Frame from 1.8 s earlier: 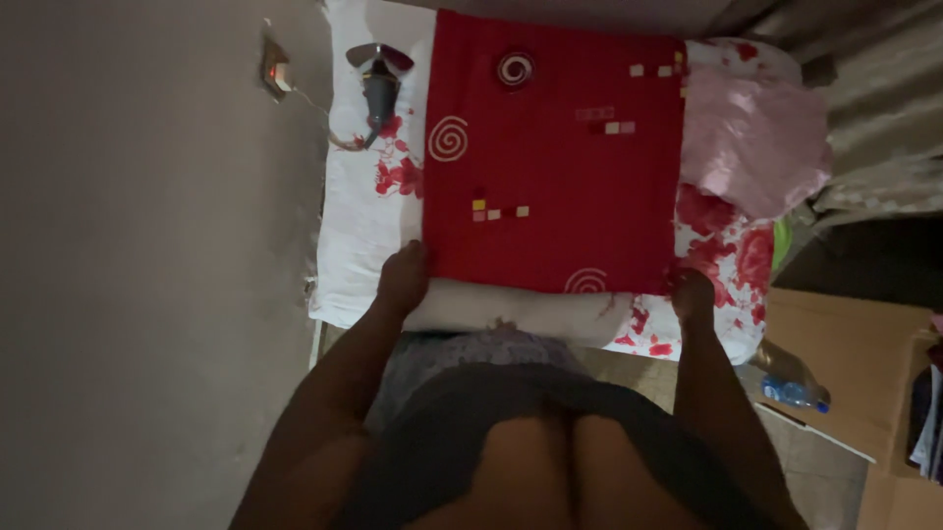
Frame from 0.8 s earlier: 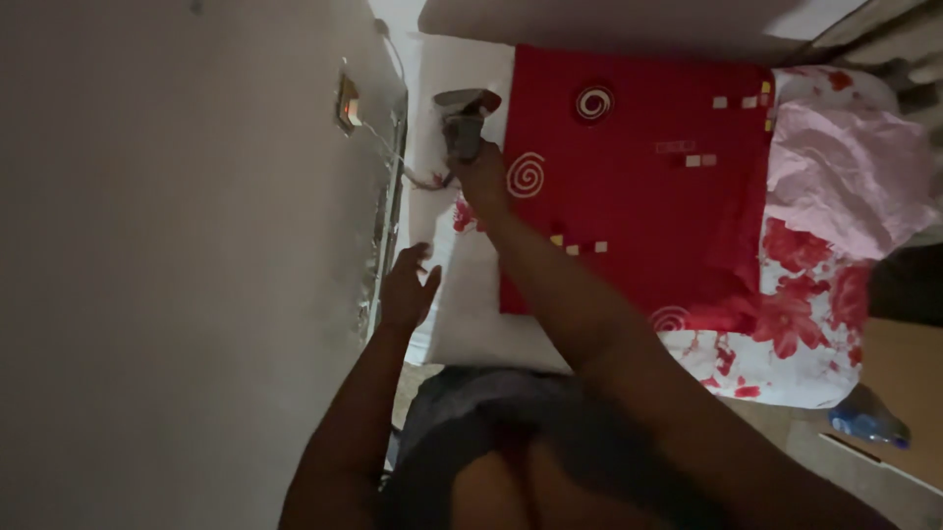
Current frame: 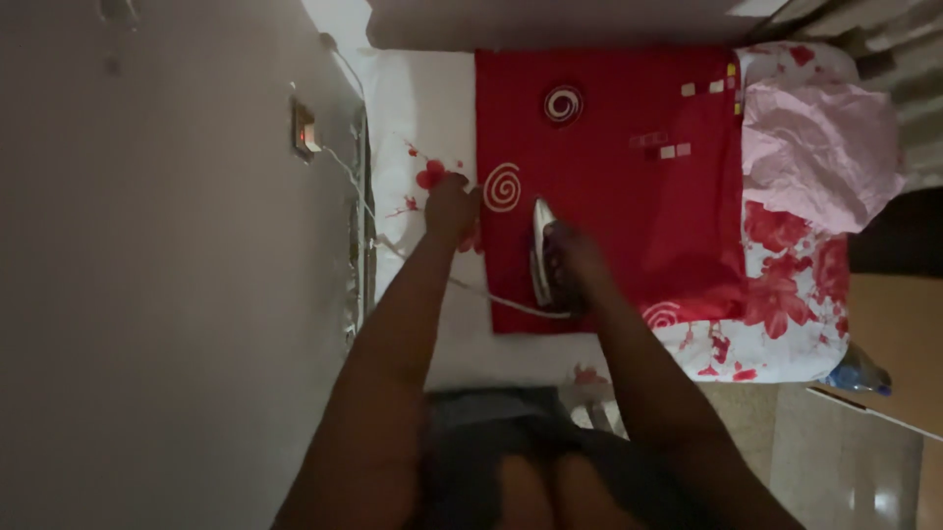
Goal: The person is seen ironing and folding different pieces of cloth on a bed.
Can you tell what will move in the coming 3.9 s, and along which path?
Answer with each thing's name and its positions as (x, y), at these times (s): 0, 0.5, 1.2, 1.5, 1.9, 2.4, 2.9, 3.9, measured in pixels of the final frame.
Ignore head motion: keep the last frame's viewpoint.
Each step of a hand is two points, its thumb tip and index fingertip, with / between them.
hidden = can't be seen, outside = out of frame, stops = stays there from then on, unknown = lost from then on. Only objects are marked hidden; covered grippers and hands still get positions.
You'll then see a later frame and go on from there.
clothes iron: (553, 258) (537, 141) (520, 187) (519, 132) (560, 235) (574, 154) (600, 194) (631, 152)
left hand: (478, 190)/(465, 181) (481, 202)/(474, 199) (473, 175)/(469, 179) (469, 170)/(466, 180) (465, 170)/(466, 173) (497, 158)/(479, 156) (476, 167)/(472, 167) (456, 178)/(450, 180)
right hand: (552, 226)/(547, 236) (542, 92)/(533, 125) (521, 148)/(517, 168) (519, 95)/(515, 118) (563, 199)/(556, 209) (587, 127)/(585, 125) (614, 168)/(608, 168) (642, 137)/(643, 132)

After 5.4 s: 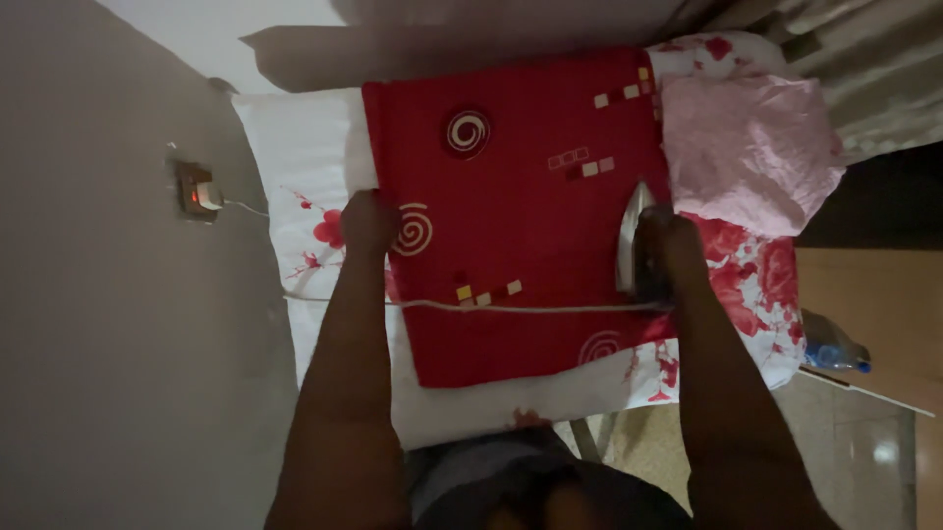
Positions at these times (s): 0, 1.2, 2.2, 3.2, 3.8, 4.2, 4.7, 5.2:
clothes iron: (642, 246) (538, 212) (455, 214) (456, 305) (468, 255) (563, 290) (604, 272) (638, 220)
left hand: (390, 207)/(381, 203) (402, 208)/(393, 196) (403, 204)/(395, 203) (381, 203)/(379, 213) (397, 209)/(369, 212) (395, 210)/(368, 207) stops
right hand: (645, 215)/(648, 220) (546, 195)/(544, 185) (451, 179)/(456, 197) (455, 271)/(455, 271) (465, 236)/(467, 234) (561, 264)/(565, 262) (600, 247)/(599, 244) (638, 190)/(643, 189)

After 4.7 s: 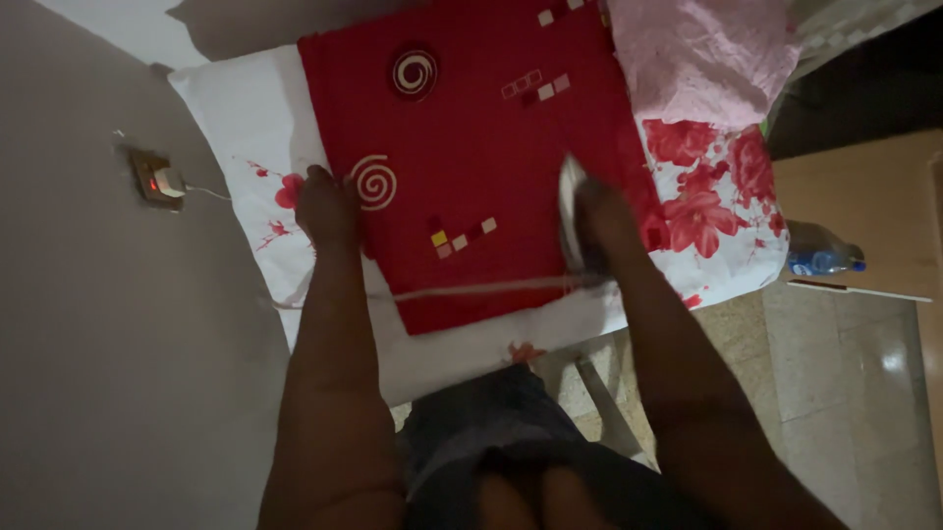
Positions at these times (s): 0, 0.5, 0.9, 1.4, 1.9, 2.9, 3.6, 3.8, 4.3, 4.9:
red patterned cloth: (483, 159) (483, 159) (483, 159) (483, 159) (483, 159) (483, 159) (483, 159) (480, 182) (490, 192) (474, 151)
clothes iron: (584, 221) (617, 163) (646, 208) (618, 148) (568, 215) (159, 157) (191, 223) stops
left hand: (349, 179)/(326, 180) (352, 178)/(330, 181) (346, 180)/(325, 187) (337, 178)/(320, 185) (331, 178)/(314, 185) (324, 295)/(323, 300) (378, 255)/(366, 240) (383, 252)/(372, 244) (383, 249)/(380, 237) (260, 224)/(255, 206)
right hand: (580, 196)/(580, 194) (614, 132)/(620, 131) (648, 194)/(647, 185) (624, 123)/(623, 108) (566, 177)/(578, 187) (284, 151)/(282, 127) (296, 213)/(279, 180) (380, 209)/(380, 173) (634, 197)/(648, 197) (732, 98)/(742, 98)

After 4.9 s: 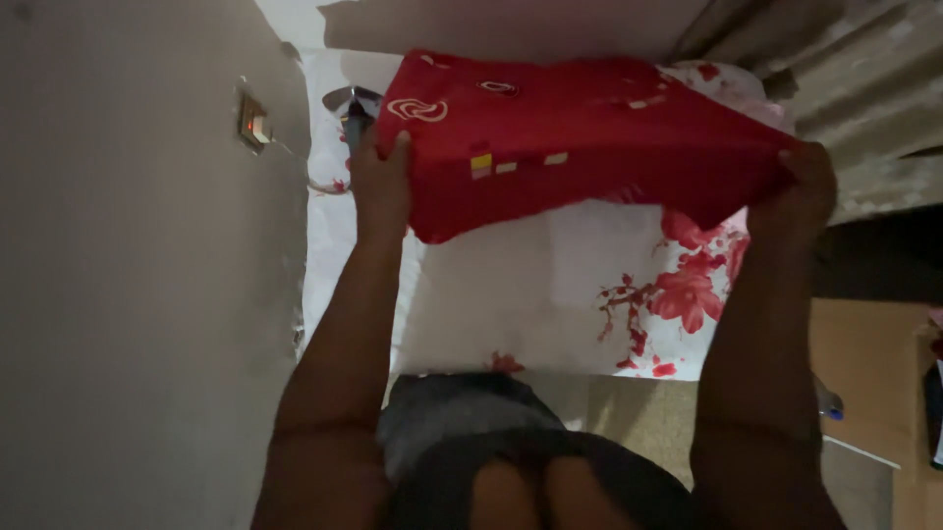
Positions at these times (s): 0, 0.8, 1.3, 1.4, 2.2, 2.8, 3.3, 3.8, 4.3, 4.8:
red patterned cloth: (578, 140) (541, 269) (547, 252) (547, 252) (547, 252) (547, 252) (547, 252) (541, 257) (538, 252) (546, 255)
clothes iron: (354, 113) (354, 113) (354, 113) (354, 113) (360, 84) (570, 223) (599, 164) (643, 226) (627, 125) (606, 180)
left hand: (404, 134)/(400, 125) (434, 360)/(438, 347) (421, 295)/(411, 293) (410, 276)/(404, 277) (350, 253)/(350, 253) (423, 195)/(410, 193) (439, 188)/(425, 192) (439, 182)/(418, 181) (438, 186)/(428, 183) (446, 169)/(442, 164)
right hand: (787, 162)/(796, 163) (698, 381)/(693, 372) (612, 275)/(626, 261) (549, 252)/(562, 239) (393, 176)/(398, 167) (581, 239)/(583, 249) (616, 181)/(617, 187) (651, 232)/(655, 234) (642, 139)/(652, 133) (628, 194)/(633, 202)

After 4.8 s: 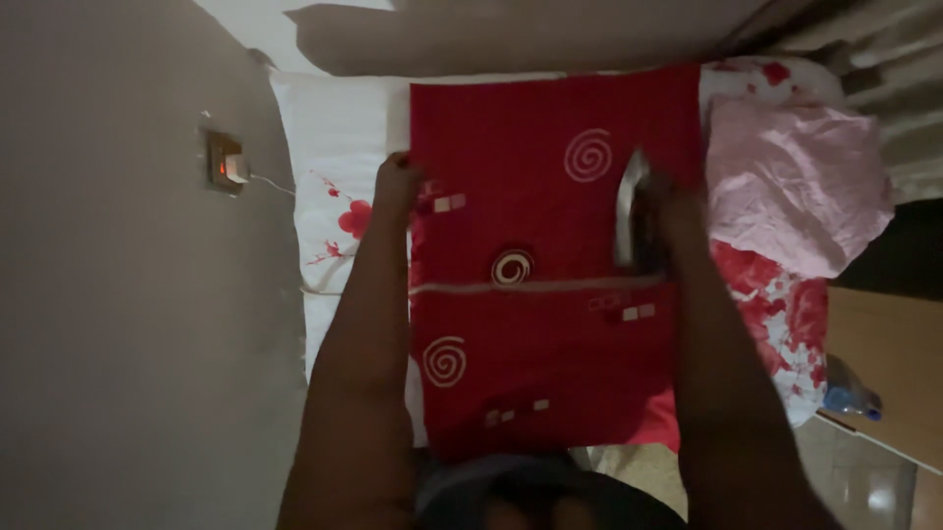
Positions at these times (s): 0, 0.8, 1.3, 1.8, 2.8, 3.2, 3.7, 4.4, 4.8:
red patterned cloth: (551, 259) (563, 260) (574, 262) (572, 258) (573, 259) (581, 249) (581, 249) (595, 260) (600, 259)
clothes iron: (639, 213) (613, 132) (580, 239) (558, 117) (494, 156) (470, 161) (462, 161) (461, 127) (486, 238)
left hand: (426, 165)/(420, 156) (408, 137)/(398, 131) (409, 143)/(408, 138) (406, 136)/(400, 136) (407, 132)/(401, 131) (410, 136)/(410, 145) (373, 210)/(371, 215) (475, 314)/(470, 312) (475, 324)/(468, 325)
right hand: (648, 189)/(652, 194) (619, 117)/(620, 108) (585, 227)/(587, 212) (560, 96)/(565, 103) (488, 117)/(489, 142) (462, 132)/(475, 147) (456, 131)/(472, 155) (461, 71)/(465, 102) (482, 209)/(491, 217)

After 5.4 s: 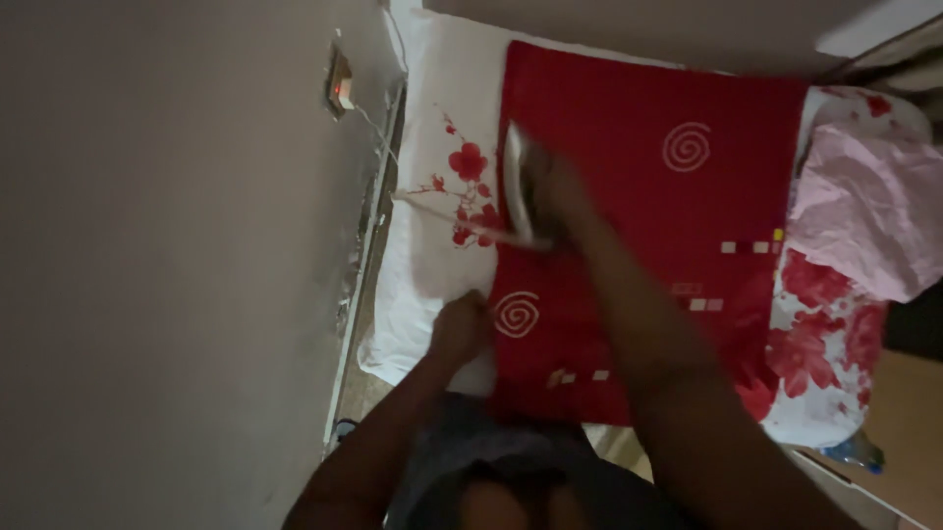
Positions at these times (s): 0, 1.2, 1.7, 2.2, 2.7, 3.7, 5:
clothes iron: (529, 187) (604, 199) (641, 262) (648, 131) (691, 248) (760, 231) (788, 133)
left hand: (484, 310)/(479, 304) (530, 193)/(528, 144) (515, 172)/(511, 126) (508, 160)/(500, 115) (510, 160)/(506, 114) (509, 158)/(505, 112) (506, 166)/(502, 120)
right hand: (528, 171)/(538, 161) (614, 172)/(614, 179) (653, 233)/(644, 231) (662, 118)/(659, 125) (699, 224)/(696, 217) (776, 205)/(776, 208) (805, 118)/(821, 119)

